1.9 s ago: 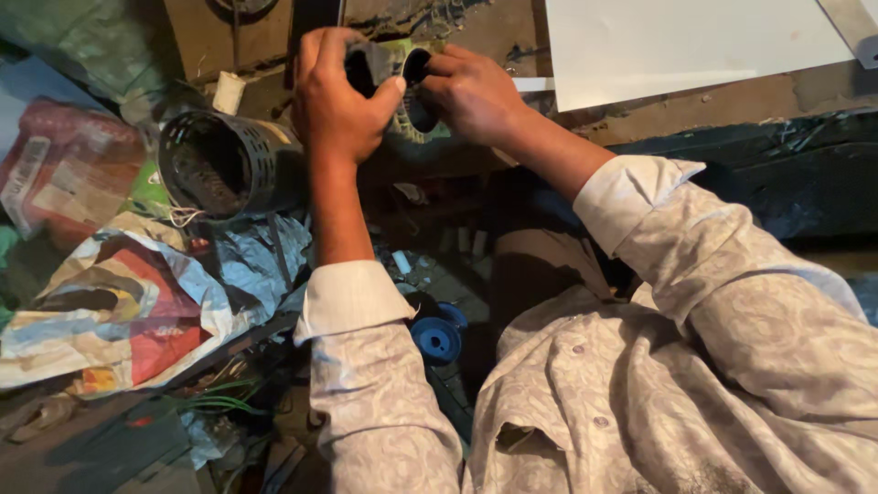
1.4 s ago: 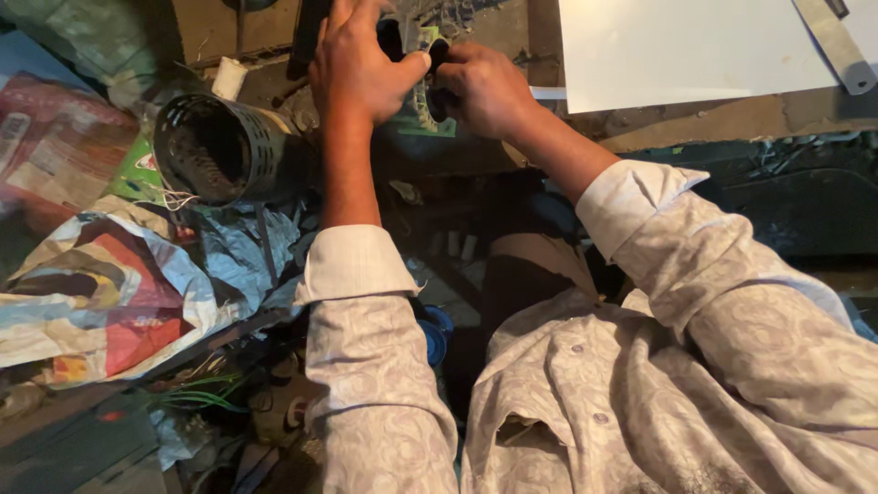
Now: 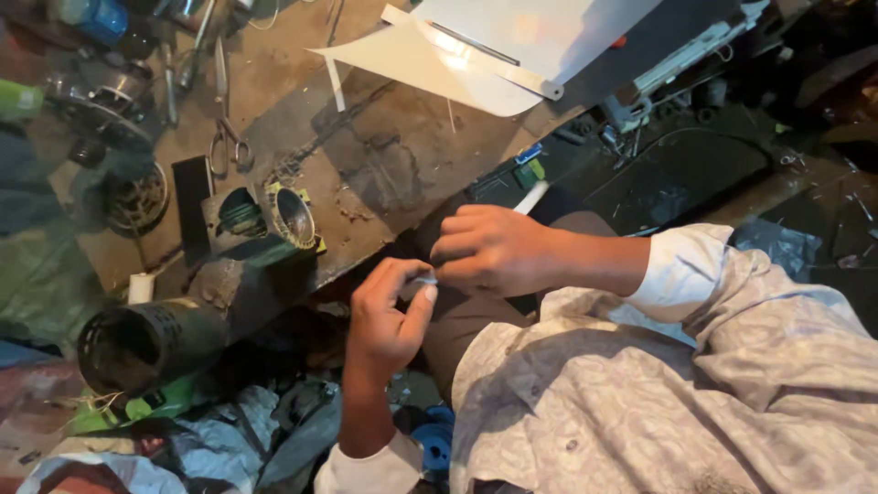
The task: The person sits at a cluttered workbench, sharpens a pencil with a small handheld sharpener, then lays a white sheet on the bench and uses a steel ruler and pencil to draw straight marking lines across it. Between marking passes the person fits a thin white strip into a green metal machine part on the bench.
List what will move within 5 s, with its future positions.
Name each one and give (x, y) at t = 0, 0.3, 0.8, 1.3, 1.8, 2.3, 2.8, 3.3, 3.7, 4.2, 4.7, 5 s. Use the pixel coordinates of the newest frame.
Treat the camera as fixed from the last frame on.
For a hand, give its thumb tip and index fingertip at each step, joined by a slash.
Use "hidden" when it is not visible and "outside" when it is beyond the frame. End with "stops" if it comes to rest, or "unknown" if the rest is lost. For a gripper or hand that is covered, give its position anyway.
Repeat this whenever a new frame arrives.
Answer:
thin white strip: (521, 206) (464, 241) (479, 272) (577, 138) (539, 144) (523, 163) (536, 204) (525, 206) (473, 219) (488, 200) (486, 206) (486, 210)
steel ruler: (473, 55) (473, 55) (473, 55) (473, 55) (473, 55) (477, 47) (491, 62) (555, 101) (535, 244) (549, 270) stops
red-handled paintbrush: hidden hidden hidden hidden outside (435, 134) stops
large white sheet: (494, 41) (494, 41) (491, 44) (495, 54) (490, 61) (417, 189) stops
left hand: (422, 286)/(419, 273) (428, 304)/(426, 301) (439, 343)/(439, 340) (535, 157)/(533, 141) (497, 160)/(491, 142) (489, 188)/(480, 175) (494, 275)/(496, 274) (486, 267)/(489, 255) (461, 243)/(458, 227) (467, 248)/(462, 227) (473, 255)/(465, 230) (471, 255)/(466, 232)
right hand: (459, 286)/(444, 276) (486, 208)/(476, 199) (637, 30)/(648, 3) (594, 55)/(600, 36) (763, 16)/(766, 7) (505, 95)/(505, 78) (537, 88)/(540, 64) (599, 121)/(581, 100) (599, 252)/(584, 234) (607, 288)/(575, 251) stops

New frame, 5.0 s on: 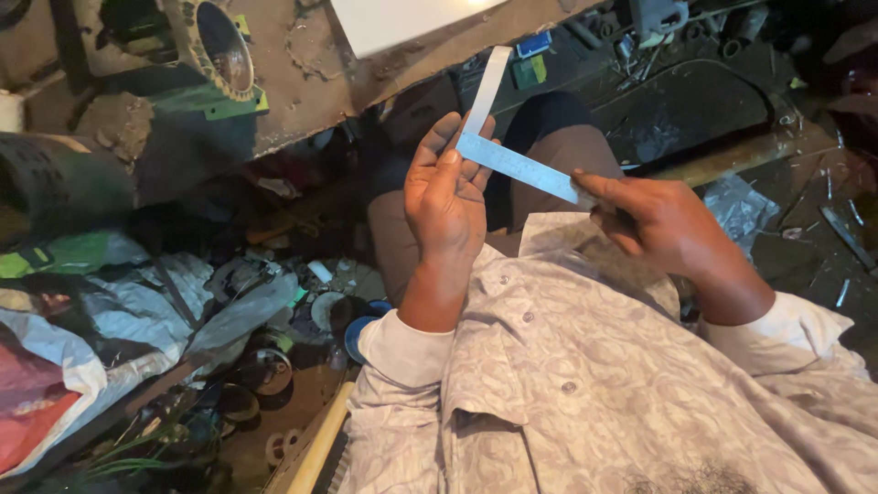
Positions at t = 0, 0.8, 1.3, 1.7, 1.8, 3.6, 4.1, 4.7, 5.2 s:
thin white strip: (486, 93) (458, 118) (463, 118) (464, 114) (464, 113) hidden hidden hidden hidden
steel ruler: (551, 181) (533, 210) (534, 208) (534, 209) (533, 210) outside outside outside (284, 36)
green metal motor housing: (176, 44) (176, 44) (176, 44) (176, 44) (176, 44) (176, 44) (176, 44) (176, 44) (159, 34)
left hand: (454, 150)/(453, 118) (426, 213)/(418, 173) (428, 212)/(423, 171) (429, 210)/(423, 169) (430, 210)/(423, 169) (481, 132)/(457, 92) (180, 133)/(147, 126) (70, 70)/(105, 49) (72, 78)/(115, 59)
right hand: (604, 223)/(578, 175) (594, 244)/(560, 194) (592, 246)/(562, 192) (589, 247)/(562, 196) (592, 247)/(563, 197) outside outside (391, 14)/outside (339, 48)/(290, 38)

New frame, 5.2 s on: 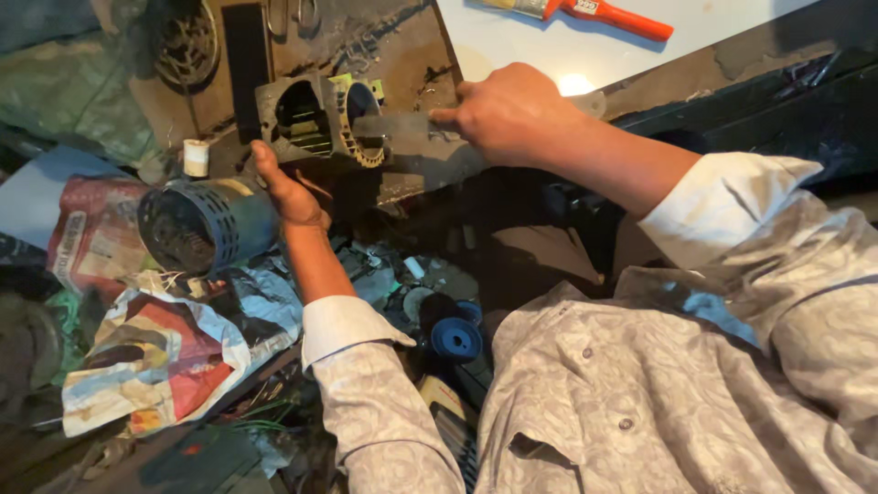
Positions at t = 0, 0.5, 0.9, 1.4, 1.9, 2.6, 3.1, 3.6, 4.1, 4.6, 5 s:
steel ruler: (425, 122) (424, 116) (515, 110) (540, 64) (530, 70) (534, 62) (529, 65) (531, 60) (531, 58) (587, 139) (573, 351)
green metal motor housing: (320, 121) (321, 120) (323, 119) (325, 109) (336, 101) (334, 101) (333, 104) (331, 109) (330, 111) (325, 105) (302, 127)
left hand: (251, 151)/(279, 123) (259, 150)/(267, 127) (263, 134)/(276, 112) (277, 121)/(291, 91) (282, 106)/(304, 74) (281, 102)/(302, 69) (276, 104)/(297, 67) (277, 107)/(298, 65) (274, 105)/(294, 60) (263, 94)/(282, 60) (239, 123)/(248, 102)
right hand: (474, 128)/(429, 117) (431, 128)/(410, 113) (399, 133)/(365, 112) (433, 115)/(430, 94) (388, 108)/(376, 87) (401, 105)/(394, 93) (392, 105)/(374, 84) (395, 99)/(381, 81) (395, 99)/(382, 83) (464, 158)/(420, 135) (519, 360)/(475, 333)

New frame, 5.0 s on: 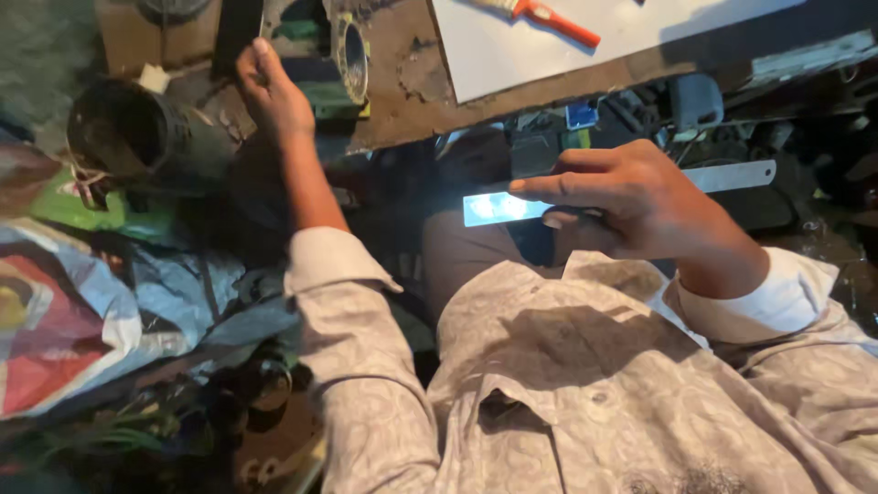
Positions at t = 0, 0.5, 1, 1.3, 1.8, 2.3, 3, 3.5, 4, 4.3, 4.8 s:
steel ruler: (604, 193) (626, 226) (637, 228) (640, 228) (644, 228) (636, 228) (625, 173) (610, 121) (524, 132) (516, 94) hidden
large white sheet: (590, 30) (590, 30) (590, 30) (590, 30) (590, 30) (590, 30) (590, 30) (590, 30) (590, 30) (590, 30) (573, 10)
left hand: (255, 37)/(260, 33) (460, 277)/(481, 243) (526, 289)/(531, 276) (518, 275)/(526, 267) (521, 271)/(533, 267) (520, 266)/(531, 264) (477, 140)/(465, 123) (462, 101)/(444, 81) (474, 133)/(472, 125) (469, 75)/(457, 60) (491, 137)/(477, 93)
right hand: (544, 224)/(514, 182) (578, 270)/(529, 233) (580, 275)/(532, 236) (580, 274)/(529, 237) (579, 274)/(532, 235) (569, 270)/(549, 231) (645, 200)/(636, 160) (620, 163)/(631, 125) (520, 144)/(537, 116) (523, 131)/(522, 99) (641, 42)/(694, 23)

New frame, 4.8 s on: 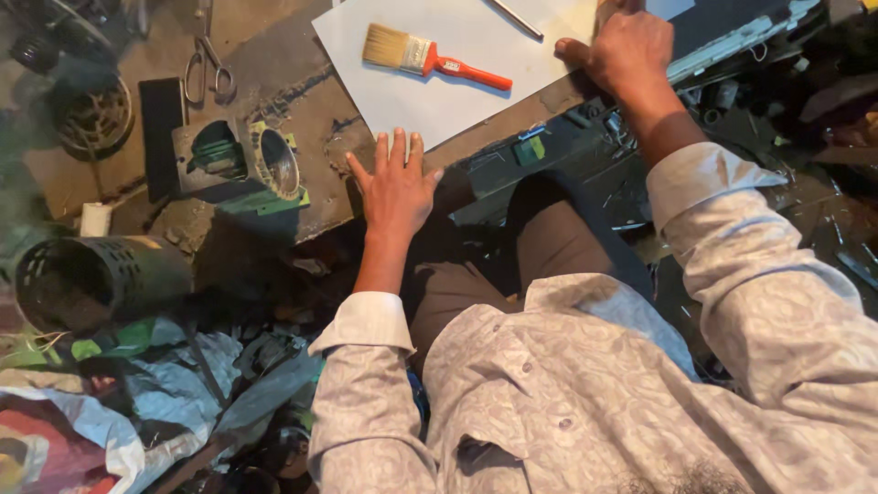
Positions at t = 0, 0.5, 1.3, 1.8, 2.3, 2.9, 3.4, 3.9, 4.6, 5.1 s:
steel ruler: hidden hidden (437, 176) (438, 176) (442, 167) (454, 63) (458, 72) (386, 65) (436, 111) (438, 109)
pencil: (514, 16) (514, 16) (514, 16) (514, 16) (473, 19) (476, 31) (478, 42) (480, 53) (425, 68) (428, 72)
red-handled paintbrush: (436, 60) (436, 60) (447, 55) (521, 34) (602, 12) (602, 12) hidden hidden hidden hidden
left hand: (439, 172)/(415, 134) (466, 157)/(440, 125) (409, 116)/(399, 123) (415, 130)/(403, 136) (407, 126)/(407, 128) (375, 108)/(376, 101) (458, 128)/(445, 107) (426, 101)/(403, 104) (426, 136)/(418, 100) (428, 129)/(418, 90)
right hand: (560, 48)/(605, 19) (566, 46)/(587, 19) (470, 69)/(482, 54) unknown

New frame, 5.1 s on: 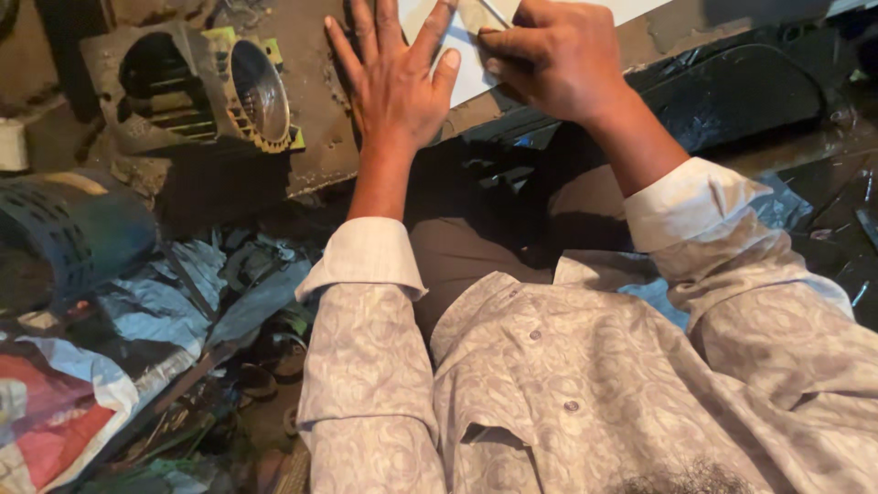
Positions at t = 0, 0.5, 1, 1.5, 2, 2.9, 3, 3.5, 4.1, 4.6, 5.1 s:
steel ruler: (473, 21) (473, 31) (472, 32) (473, 23) (482, 26) (488, 30) (486, 28) (479, 28) outside (490, 105) (402, 64)
pencil: (494, 12) (509, 19) (521, 19) (538, 19) outside (535, 45) (525, 43) (445, 48) (443, 128) (493, 246) (390, 129)
left hand: (455, 50)/outside (476, 87)/outside (479, 78)/outside (484, 85)/outside (486, 87)/outside (494, 80)/outside (493, 77)/outside (481, 73)/outside (433, 43)/(406, 16) (319, 158)/(337, 159) (141, 132)/(175, 132)
right hand: (497, 68)/(494, 43) (505, 74)/(489, 39) (502, 73)/(492, 32) (543, 109)/outside (593, 45)/(564, 5) (537, 57)/(534, 48) (535, 54)/(527, 40) (509, 57)/(481, 26) (441, 21)/(431, 12) (454, 144)/(422, 112) (369, 88)/(336, 63)

